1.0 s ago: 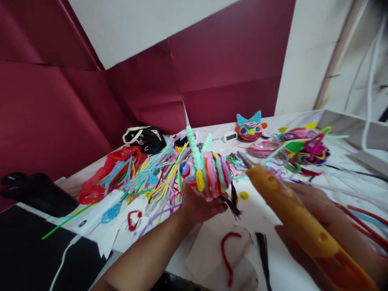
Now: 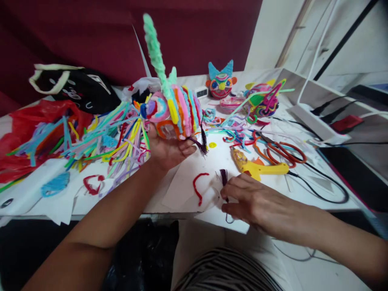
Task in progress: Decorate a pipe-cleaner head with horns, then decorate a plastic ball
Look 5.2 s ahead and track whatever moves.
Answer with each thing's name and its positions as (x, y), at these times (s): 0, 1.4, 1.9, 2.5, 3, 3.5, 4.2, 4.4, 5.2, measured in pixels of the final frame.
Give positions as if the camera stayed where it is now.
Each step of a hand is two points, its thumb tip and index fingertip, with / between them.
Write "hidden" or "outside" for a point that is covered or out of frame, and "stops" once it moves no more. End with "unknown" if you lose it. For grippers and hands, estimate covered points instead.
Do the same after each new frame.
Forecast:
colorful pipe-cleaner head with green horns: (174, 112) (172, 118) (169, 119) (169, 118) stops
dark tassel with loop: (225, 183) (219, 154) (197, 145) hidden hidden hidden hidden hidden hidden
left hand: (146, 115)/(182, 127) (150, 124)/(177, 133) (146, 127)/(180, 133) (149, 128)/(180, 132) (150, 127)/(180, 132) (153, 129)/(173, 135) (148, 128)/(180, 136) (148, 128)/(182, 135) (150, 127)/(186, 135)
right hand: (229, 212)/(229, 217) (205, 117)/(205, 128) (191, 111)/(189, 116) (181, 114)/(176, 123) (179, 123)/(172, 131) (179, 125)/(166, 126) (179, 130)/(168, 113) stops

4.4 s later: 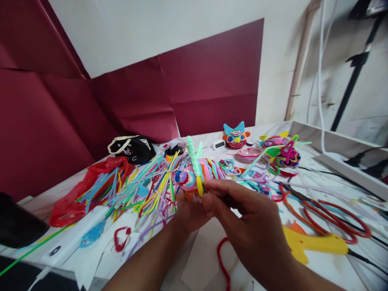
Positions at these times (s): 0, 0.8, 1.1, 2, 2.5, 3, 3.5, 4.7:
left hand: (182, 188)/(208, 193) (183, 188)/(212, 193) (185, 188)/(212, 195) (186, 187)/(208, 191) (191, 184)/(211, 183) (192, 185)/(207, 183) (193, 186)/(205, 182) (192, 183)/(204, 179)
right hand: (208, 199)/(201, 185) (207, 198)/(201, 187) (207, 197)/(200, 184) (206, 194)/(205, 179) (209, 187)/(209, 177) (214, 179)/(212, 178) (217, 177)/(215, 179) (214, 177)/(214, 172)

